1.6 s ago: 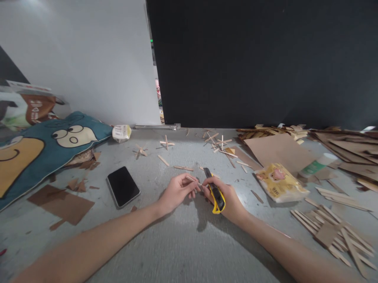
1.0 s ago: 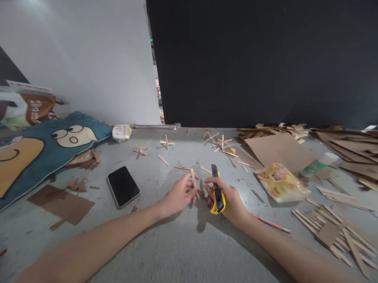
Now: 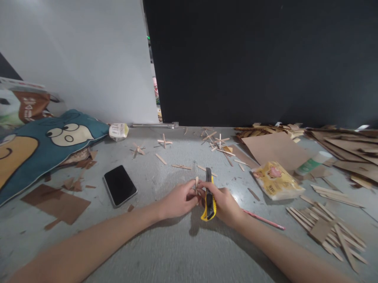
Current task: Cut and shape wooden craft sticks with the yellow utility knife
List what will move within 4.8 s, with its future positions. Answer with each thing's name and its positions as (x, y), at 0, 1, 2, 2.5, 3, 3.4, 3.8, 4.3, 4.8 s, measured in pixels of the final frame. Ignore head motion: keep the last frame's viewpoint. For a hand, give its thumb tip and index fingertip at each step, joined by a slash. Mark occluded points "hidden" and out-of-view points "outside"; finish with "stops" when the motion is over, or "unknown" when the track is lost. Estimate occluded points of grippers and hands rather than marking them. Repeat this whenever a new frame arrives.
yellow utility knife: (209, 199) (204, 202) (186, 211) stops
notched wooden craft stick: (197, 184) (183, 174) (183, 171) (184, 171) (187, 173) (186, 172) (189, 174) stops
thin wooden craft stick: (203, 169) (203, 169) (196, 164) (190, 178) (189, 180) (190, 180) (190, 180) (191, 180) (203, 174)
left hand: (200, 200)/(202, 194) (191, 173)/(188, 172) (191, 174)/(190, 172) (189, 177)/(190, 170) (187, 180)/(194, 175) (188, 180)/(192, 173) (186, 182)/(192, 179) (187, 182)/(194, 177) (188, 178)/(192, 175)
right hand: (202, 196)/(195, 190) (200, 198)/(193, 193) (199, 166)/(199, 170) (192, 177)/(189, 180) (194, 180)/(198, 191) (193, 180)/(195, 191) (193, 181)/(199, 193) (194, 183)/(195, 194) (196, 188)/(194, 196)

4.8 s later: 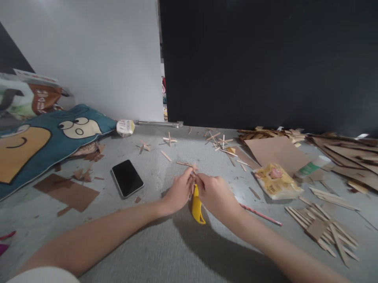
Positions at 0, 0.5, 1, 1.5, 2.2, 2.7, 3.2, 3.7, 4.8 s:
yellow utility knife: (197, 204) (197, 204) (202, 204) (198, 188) (229, 183) (226, 183) (221, 188) (219, 192) (220, 188)
notched wooden craft stick: (194, 171) (185, 162) (183, 160) (181, 160) (195, 169) (196, 169) (197, 169) (195, 169) (192, 166)
thin wooden craft stick: (207, 171) (216, 168) (225, 165) stops
left hand: (192, 175)/(197, 172) (192, 165)/(190, 169) (189, 164)/(188, 169) (187, 165)/(186, 168) (195, 176)/(191, 183) (195, 177)/(194, 185) (194, 176)/(193, 184) (192, 179)/(193, 183) (195, 176)/(192, 182)
right hand: (200, 183)/(198, 191) (208, 171)/(206, 169) (197, 195)/(194, 190) (205, 189)/(199, 184) (209, 179)/(200, 177) (207, 179)/(200, 176) (203, 184)/(198, 177) (201, 186)/(196, 178) (202, 181)/(200, 176)

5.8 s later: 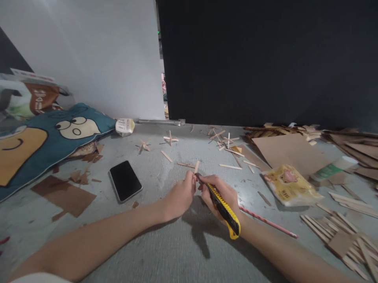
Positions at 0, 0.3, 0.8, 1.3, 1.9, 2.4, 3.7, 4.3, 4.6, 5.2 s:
yellow utility knife: (224, 207) (221, 208) (225, 207) (224, 207) (222, 206) (224, 205) (216, 199) (216, 198) (218, 199) (228, 209)
notched wooden craft stick: (196, 169) (198, 169) (199, 169) (199, 169) (197, 168) (195, 168) (203, 174) (204, 173) (200, 170) (196, 170)
left hand: (194, 180)/(194, 186) (193, 180)/(193, 185) (193, 182)/(198, 185) (194, 181)/(197, 185) (195, 182)/(195, 187) (198, 185)/(195, 187) (199, 183)/(202, 188) (199, 184)/(203, 187) (199, 180)/(199, 187) (196, 178)/(195, 187)

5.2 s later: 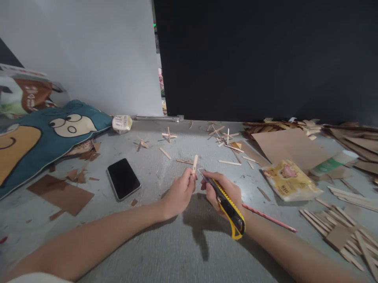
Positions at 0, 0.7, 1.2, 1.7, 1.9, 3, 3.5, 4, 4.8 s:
yellow utility knife: (227, 205) (226, 212) (221, 210) (221, 203) (223, 202) (219, 208) (214, 207) (218, 205) (208, 206)
left hand: (195, 175)/(194, 184) (195, 178)/(195, 186) (194, 180)/(194, 185) (194, 185)/(192, 185) (196, 186)/(193, 185) (194, 180)/(194, 184) (193, 190)/(193, 187) (196, 186)/(192, 185) (197, 184)/(192, 184)
right hand: (207, 185)/(202, 175) (204, 190)/(198, 186) (202, 188)/(197, 187) (198, 183)/(198, 185) (200, 181)/(199, 183) (203, 187)/(197, 186) (200, 187)/(197, 189) (200, 183)/(197, 185) (195, 187)/(194, 183)

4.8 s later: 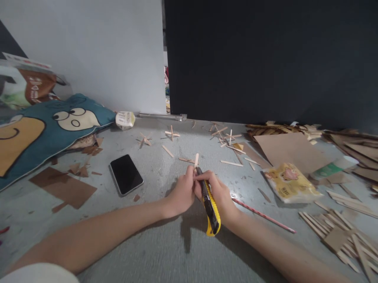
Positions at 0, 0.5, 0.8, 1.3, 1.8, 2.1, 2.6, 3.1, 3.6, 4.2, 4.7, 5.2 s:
yellow utility knife: (210, 204) (215, 205) (216, 208) (216, 207) (228, 200) (248, 175) (241, 167) (230, 162) (228, 162) (225, 160) stops
notched wooden craft stick: (196, 163) (194, 163) (194, 163) (195, 162) (199, 168) (199, 182) (206, 186) (209, 185) stops
left hand: (199, 183)/(195, 182) (200, 186)/(194, 182) (200, 182)/(194, 181) (199, 175)/(194, 181) (199, 170)/(198, 182) (195, 177)/(200, 177) (197, 189)/(205, 183) (202, 193)/(212, 188) (200, 192)/(213, 189) (199, 192)/(211, 188) (200, 195)/(212, 187) (202, 196)/(214, 191)
right hand: (197, 185)/(196, 181) (198, 184)/(198, 182) (200, 185)/(199, 183) (201, 185)/(199, 183) (210, 183)/(211, 175) (222, 169)/(217, 169) (220, 165)/(221, 167) (217, 166)/(225, 164) (216, 166)/(224, 164) (212, 166)/(220, 163) (211, 168)/(217, 165) (210, 163)/(217, 163)

